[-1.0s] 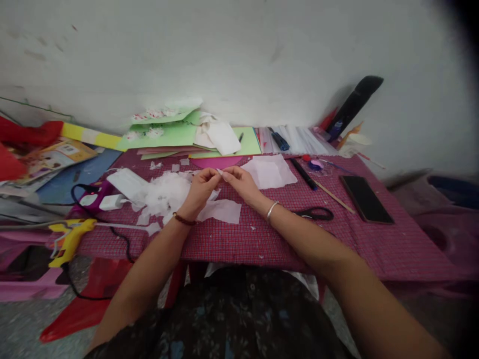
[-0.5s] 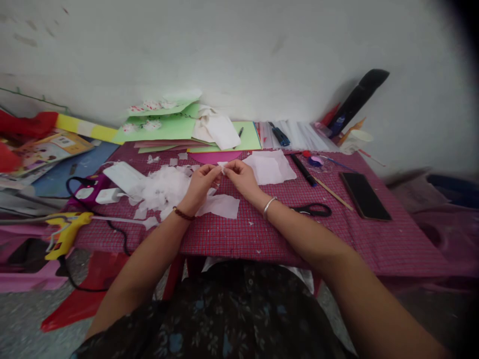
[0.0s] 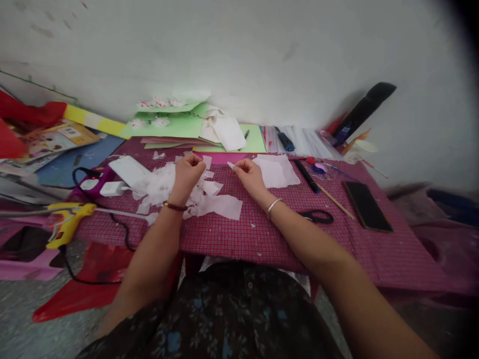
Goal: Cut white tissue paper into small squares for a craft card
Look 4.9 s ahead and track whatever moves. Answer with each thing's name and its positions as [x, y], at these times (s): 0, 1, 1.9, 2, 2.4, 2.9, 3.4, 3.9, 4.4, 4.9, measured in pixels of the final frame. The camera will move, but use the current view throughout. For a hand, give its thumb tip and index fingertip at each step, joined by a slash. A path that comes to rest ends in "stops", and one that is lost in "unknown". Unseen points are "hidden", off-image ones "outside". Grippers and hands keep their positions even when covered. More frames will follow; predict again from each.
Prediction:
small stack of white tissue squares: [207, 162] [209, 165] [219, 173] [219, 172] [216, 170] [218, 171] [221, 169] [219, 168] [203, 168] [206, 165]
left hand: [203, 167]/[202, 168] [204, 156]/[209, 166] [219, 174]/[213, 172] [219, 174]/[214, 172] [218, 168]/[213, 174] [222, 170]/[216, 176] [219, 169]/[216, 167] [213, 165]/[214, 173] [201, 163]/[198, 154] [206, 163]/[206, 169]
right hand: [234, 167]/[234, 169] [222, 166]/[225, 172] [224, 168]/[226, 171] [223, 170]/[226, 173] [220, 176]/[220, 174] [219, 175]/[222, 174] [222, 169]/[226, 172] [224, 167]/[227, 172] [216, 191]/[206, 185] [220, 175]/[216, 178]

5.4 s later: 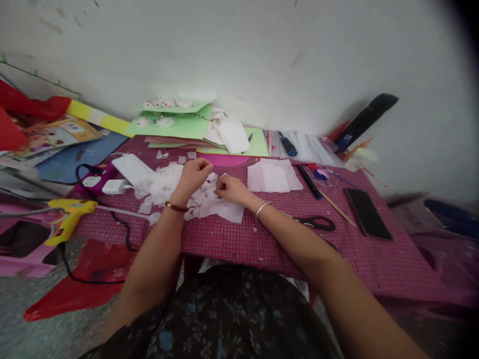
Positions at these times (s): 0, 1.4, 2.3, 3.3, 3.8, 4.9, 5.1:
small stack of white tissue squares: [212, 169] [222, 169] [228, 167] [209, 166] [212, 164] [222, 168] [223, 169]
left hand: [212, 165]/[211, 171] [222, 168]/[221, 173] [227, 172]/[226, 176] [208, 161]/[208, 160] [210, 161]/[211, 168] [226, 174]/[222, 179] [224, 175]/[222, 178]
right hand: [216, 191]/[220, 191] [229, 174]/[226, 174] [227, 169]/[231, 172] [218, 196]/[213, 186] [224, 173]/[226, 177] stops

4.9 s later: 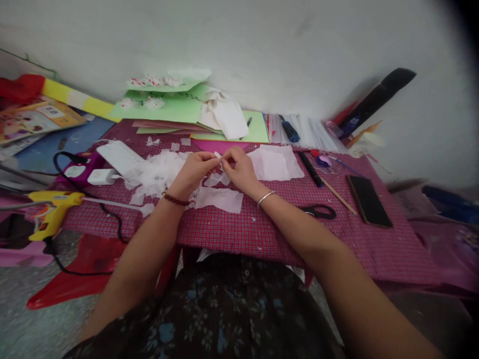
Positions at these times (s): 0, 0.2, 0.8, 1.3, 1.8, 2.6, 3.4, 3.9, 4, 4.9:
white tissue paper strip: [221, 199] [221, 199] [221, 199] [221, 199] [221, 199] [221, 199] [221, 199] [221, 199] [221, 199] [235, 157]
small stack of white tissue squares: [218, 156] [218, 156] [218, 157] [219, 158] [220, 157] [220, 158] [198, 151] [199, 153] [200, 153] [211, 155]
left hand: [222, 162]/[218, 168] [220, 163]/[218, 167] [216, 163]/[216, 167] [219, 160]/[215, 163] [221, 161]/[220, 161] [223, 160]/[219, 164] [196, 155]/[193, 155] [198, 156]/[193, 158] [198, 155]/[193, 157] [204, 155]/[202, 147]
right hand: [223, 160]/[225, 164] [223, 159]/[225, 163] [221, 162]/[223, 164] [222, 163]/[223, 165] [223, 160]/[221, 158] [220, 158]/[222, 160] [219, 184]/[211, 182] [224, 170]/[220, 172] [215, 179]/[216, 178] [232, 148]/[232, 144]

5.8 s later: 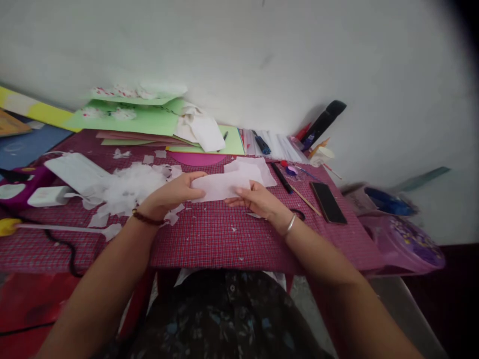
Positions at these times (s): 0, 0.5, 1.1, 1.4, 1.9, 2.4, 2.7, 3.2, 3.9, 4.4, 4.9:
white tissue paper strip: [221, 186] [222, 193] [225, 186] [226, 188] [227, 188] [226, 186] [224, 184] [220, 185] [212, 182] [183, 170] [173, 180]
black-handled scissors: [292, 213] [292, 213] [292, 213] [292, 213] [292, 213] [292, 213] [292, 213] [292, 213] [292, 213] [287, 229] [252, 198]
left hand: [205, 197]/[215, 185] [213, 199]/[214, 190] [213, 184]/[207, 181] [208, 182]/[206, 180] [208, 185]/[204, 186] [213, 185]/[206, 176] [212, 184]/[210, 173] [210, 177]/[208, 157] [216, 184]/[212, 183] [184, 174]/[177, 168] [182, 181]/[173, 177]
right hand: [234, 190]/[230, 186] [237, 194]/[239, 194] [244, 189]/[242, 187] [247, 189]/[245, 187] [253, 190]/[255, 194] [257, 183]/[254, 194] [243, 192]/[244, 176] [234, 202]/[239, 203] [244, 202]/[240, 196] [296, 237]/[287, 220] [266, 208]/[240, 210]

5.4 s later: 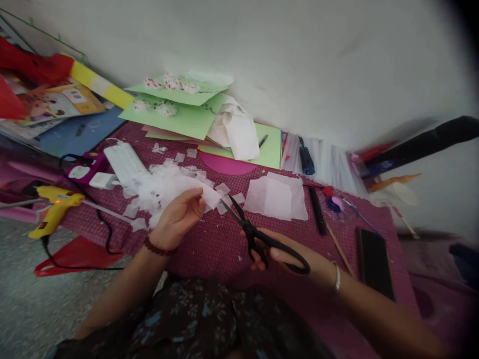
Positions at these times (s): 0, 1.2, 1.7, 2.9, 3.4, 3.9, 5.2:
white tissue paper strip: [195, 188] [211, 203] [216, 200] [219, 204] [220, 203] [223, 206] [195, 199]
black-handled scissors: [259, 237] [251, 238] [253, 237] [252, 242] [247, 239] hidden hidden
left hand: [202, 193]/[195, 188] [224, 209]/[225, 188] [220, 205]/[218, 208] [196, 181]/[224, 183] [218, 195]/[220, 190] [224, 197]/[225, 200] [190, 187]/[188, 184]
right hand: [272, 255]/[250, 247] [267, 242]/[239, 246] [271, 245]/[241, 242] [269, 250]/[243, 247] [258, 251]/[240, 243] unknown

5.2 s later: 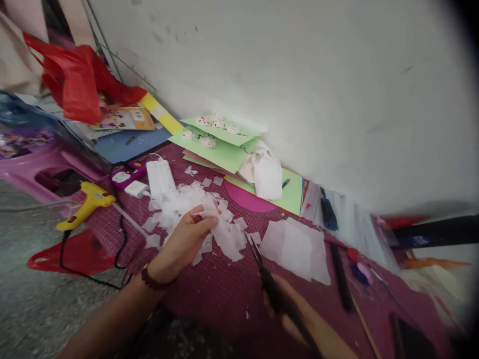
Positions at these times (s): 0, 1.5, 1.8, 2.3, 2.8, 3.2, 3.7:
white tissue paper strip: [222, 230] [220, 237] [220, 237] [225, 240] [214, 255] [220, 255] [216, 243]
black-handled scissors: hidden [260, 270] [261, 270] [260, 276] [261, 271] [259, 272] [269, 282]
left hand: [221, 218]/[217, 213] [217, 246]/[236, 234] [221, 245]/[238, 223] [224, 250]/[242, 232] [215, 239]/[219, 248] [224, 256]/[218, 258] [221, 245]/[216, 246]

